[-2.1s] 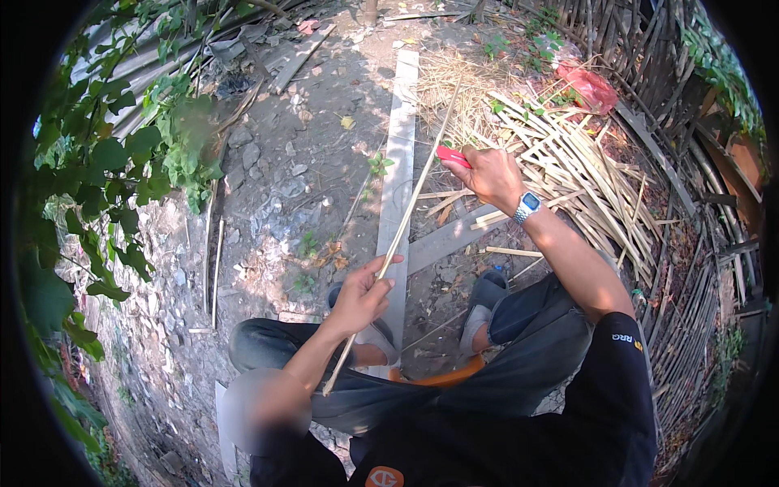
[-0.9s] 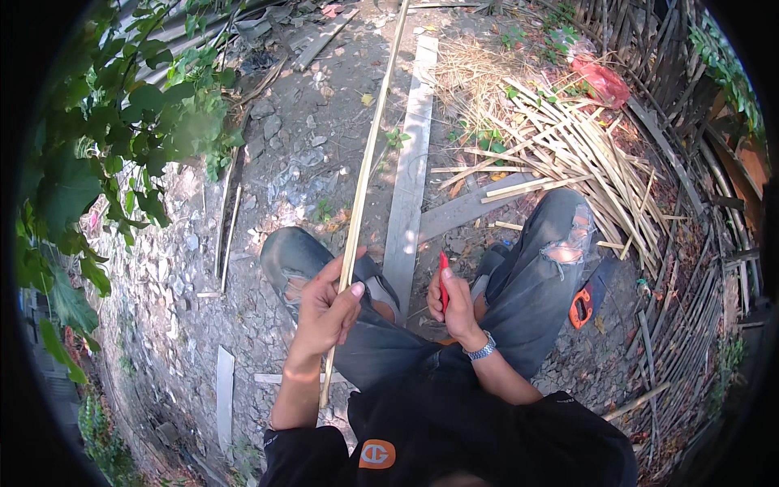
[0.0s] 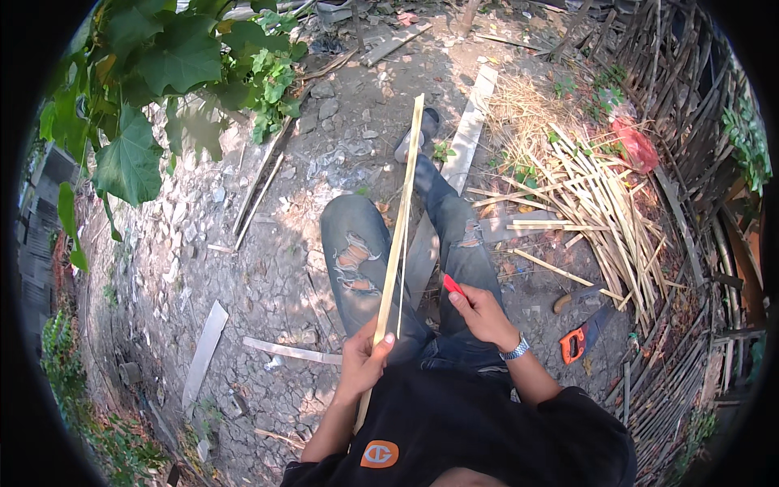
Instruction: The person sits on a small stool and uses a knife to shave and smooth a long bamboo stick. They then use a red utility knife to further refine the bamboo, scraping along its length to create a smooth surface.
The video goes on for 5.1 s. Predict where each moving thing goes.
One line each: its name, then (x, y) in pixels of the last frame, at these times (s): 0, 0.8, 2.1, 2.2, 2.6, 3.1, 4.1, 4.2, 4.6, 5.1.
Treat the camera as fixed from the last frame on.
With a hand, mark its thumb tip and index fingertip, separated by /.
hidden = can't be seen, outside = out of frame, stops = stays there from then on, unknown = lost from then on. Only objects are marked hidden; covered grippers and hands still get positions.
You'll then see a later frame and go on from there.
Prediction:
long bamboo strip: (397, 246) (392, 289) (394, 291) (402, 292) (402, 285) (399, 292) (414, 248) (419, 244) (415, 231) (423, 254)
red utility knife: (455, 289) (426, 302) (432, 246) (528, 171) (469, 242) (434, 256) (438, 229) (446, 218) (432, 267) (466, 213)
left hand: (392, 332)/(389, 309) (390, 324)/(390, 313) (383, 337)/(383, 318) (385, 344)/(387, 325) (385, 334)/(386, 317) (384, 339)/(383, 318) (398, 308)/(388, 284) (402, 307)/(389, 280) (393, 305)/(400, 309) (396, 316)/(393, 333)
right hand: (451, 293)/(452, 295) (419, 307)/(437, 308) (430, 251)/(451, 246) (520, 165)/(523, 189) (462, 244)/(480, 257) (422, 265)/(440, 274) (419, 244)/(425, 245) (425, 234)/(430, 237) (423, 274)/(439, 269) (458, 216)/(476, 227)

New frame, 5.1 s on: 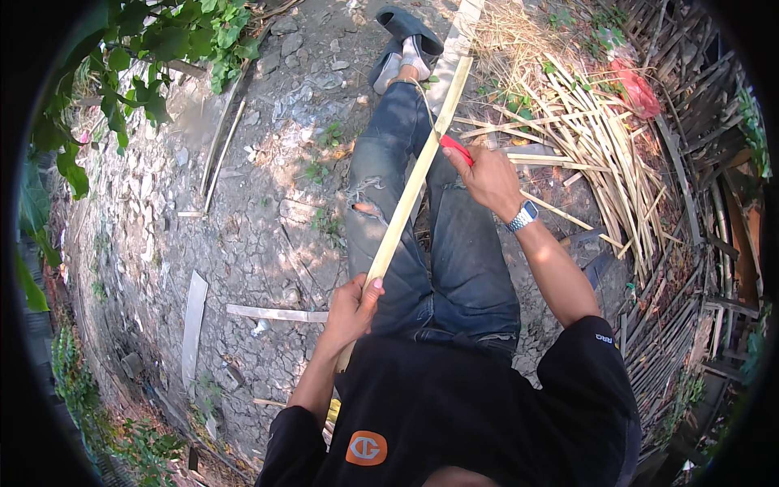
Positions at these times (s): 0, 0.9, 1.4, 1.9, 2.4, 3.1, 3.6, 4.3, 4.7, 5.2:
long bamboo strip: (408, 201) (403, 208) (413, 226) (396, 226) (372, 268) (380, 231) (376, 227) (390, 244) (353, 235) (376, 226)
red utility knife: (458, 150) (476, 151) (471, 156) (436, 229) (537, 112) (412, 210) (438, 187) (486, 103) (450, 134) (407, 213)
left hand: (379, 278)/(378, 296) (356, 308)/(355, 321) (383, 286)/(374, 278) (382, 261)/(381, 246) (357, 304)/(364, 298) (373, 263)/(388, 263) (363, 248)/(379, 248) (363, 272)/(377, 273) (339, 269)/(354, 266) (368, 264)/(375, 258)
right hand: (448, 153)/(470, 166) (461, 151)/(467, 156) (439, 162)/(432, 173) (427, 234)/(437, 231) (534, 114)/(534, 144) (419, 193)/(447, 197) (430, 196)/(457, 203) (475, 105)/(479, 135) (439, 138)/(461, 158) (404, 222)/(432, 215)

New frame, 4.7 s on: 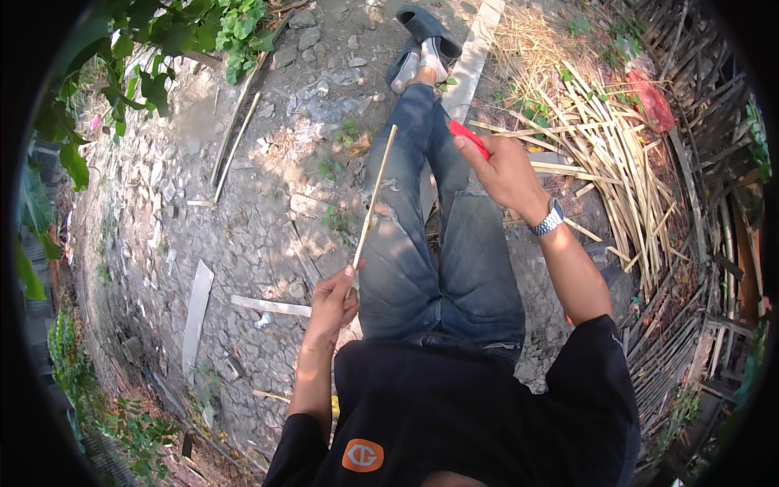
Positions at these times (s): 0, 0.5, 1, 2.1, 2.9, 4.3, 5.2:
long bamboo strip: (364, 234) (388, 226) (404, 222) (416, 232) (406, 242) (413, 271) (410, 249)
red utility knife: (469, 139) (420, 215) (515, 156) (508, 190) (500, 199) (570, 141) (500, 154)
left hand: (348, 268)/(363, 265) (378, 264)/(384, 258) (380, 256)/(395, 255) (401, 265)/(391, 244) (393, 275)/(381, 257) (383, 310)/(390, 298) (395, 287)/(401, 275)
right hand: (458, 142)/(478, 163) (417, 224)/(445, 218) (506, 157)/(521, 185) (501, 193)/(516, 212) (490, 203)/(502, 220) (565, 136)/(559, 167) (494, 155)/(510, 178)

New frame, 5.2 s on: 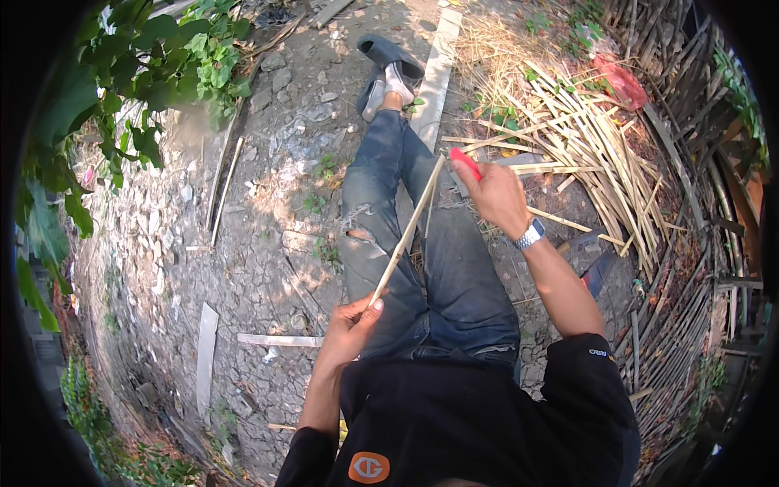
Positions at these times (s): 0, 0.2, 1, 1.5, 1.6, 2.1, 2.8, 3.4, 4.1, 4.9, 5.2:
long bamboo strip: (391, 268) (375, 283) (375, 284) (403, 270) (403, 267) (385, 267) (385, 274) (381, 285) (387, 294) (383, 275) (389, 278)
red utility knife: (466, 164) (535, 126) (507, 142) (461, 180) (461, 180) (420, 248) (427, 235) (457, 201) (461, 204) (430, 253) (424, 258)
left hand: (380, 304)/(387, 293) (363, 328)/(374, 319) (364, 331)/(371, 320) (391, 312)/(396, 295) (389, 313)/(398, 298) (381, 303)/(385, 292) (375, 320)/(377, 303) (372, 324)/(376, 309) (373, 335)/(379, 318) (373, 318)/(378, 299) (378, 321)/(384, 304)
right hand: (458, 166)/(481, 186) (532, 131)/(540, 162) (504, 150)/(520, 183) (431, 195)/(427, 191) (430, 198)/(426, 194) (413, 256)/(436, 258) (421, 239)/(453, 247) (462, 208)/(463, 210) (458, 201)/(470, 219) (422, 259)/(443, 257) (418, 263)/(442, 260)

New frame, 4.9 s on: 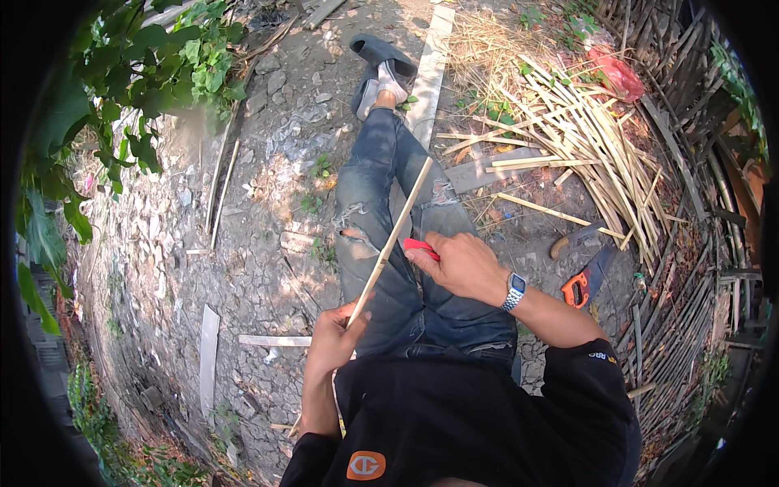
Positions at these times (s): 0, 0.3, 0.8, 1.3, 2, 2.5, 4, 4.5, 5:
long bamboo strip: (376, 273) (383, 276) (370, 286) (385, 296) (377, 291) (382, 279) (382, 281) (382, 273) (366, 292)
red utility knife: (421, 250) (416, 255) (480, 172) (481, 170) (507, 164) (414, 248) (468, 164) (419, 255) (532, 147)
left hand: (368, 317)/(372, 297) (373, 319)/(378, 302) (363, 332)/(368, 315) (373, 338)/(379, 321) (361, 344)/(366, 325) (377, 325)/(382, 305) (364, 313)/(368, 312) (376, 294)/(370, 286) (357, 323)/(349, 315)
right hand: (413, 256)/(435, 254) (409, 261)/(435, 257) (472, 176)/(487, 189) (474, 167)/(490, 185) (502, 162)/(511, 183) (409, 249)/(435, 250) (457, 161)/(470, 178) (409, 262)/(433, 261) (527, 139)/(525, 162)

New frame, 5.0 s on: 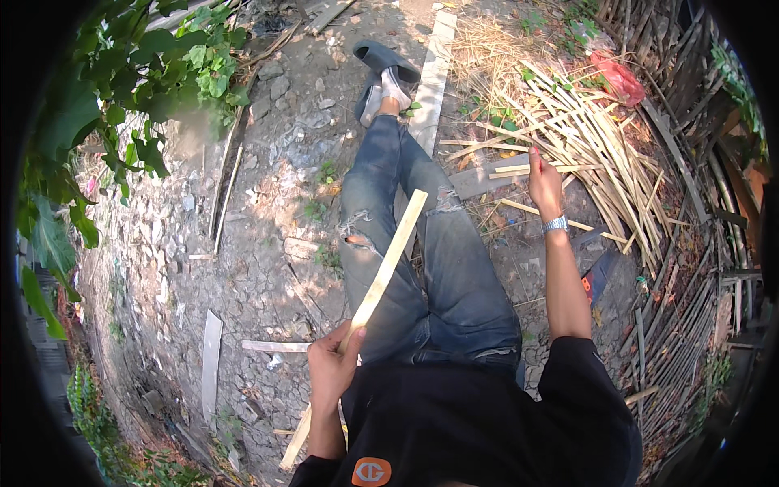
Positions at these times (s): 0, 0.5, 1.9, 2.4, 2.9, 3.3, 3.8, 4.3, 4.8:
long bamboo strip: (371, 298) (381, 283) (381, 262) (372, 296) (383, 275) (393, 298) (397, 269) (398, 271) (391, 266)
red utility knife: (534, 153) (418, 262) (437, 240) (543, 139) (431, 256) (531, 136) (432, 255) (452, 194) (421, 238)
left hand: (363, 330)/(355, 321) (378, 303)/(370, 295) (373, 291)/(358, 275) (357, 333)/(351, 321) (373, 306)/(369, 296) (373, 332)/(379, 324) (381, 297)/(391, 298) (381, 301)/(391, 300) (374, 301)/(385, 299)
right hand: (529, 146)/(527, 168) (409, 269)/(433, 267) (425, 245)/(447, 251) (538, 134)/(542, 161) (421, 265)/(447, 264) (524, 131)/(529, 153) (424, 262)/(448, 266) (444, 200)/(469, 203) (414, 246)/(440, 240)

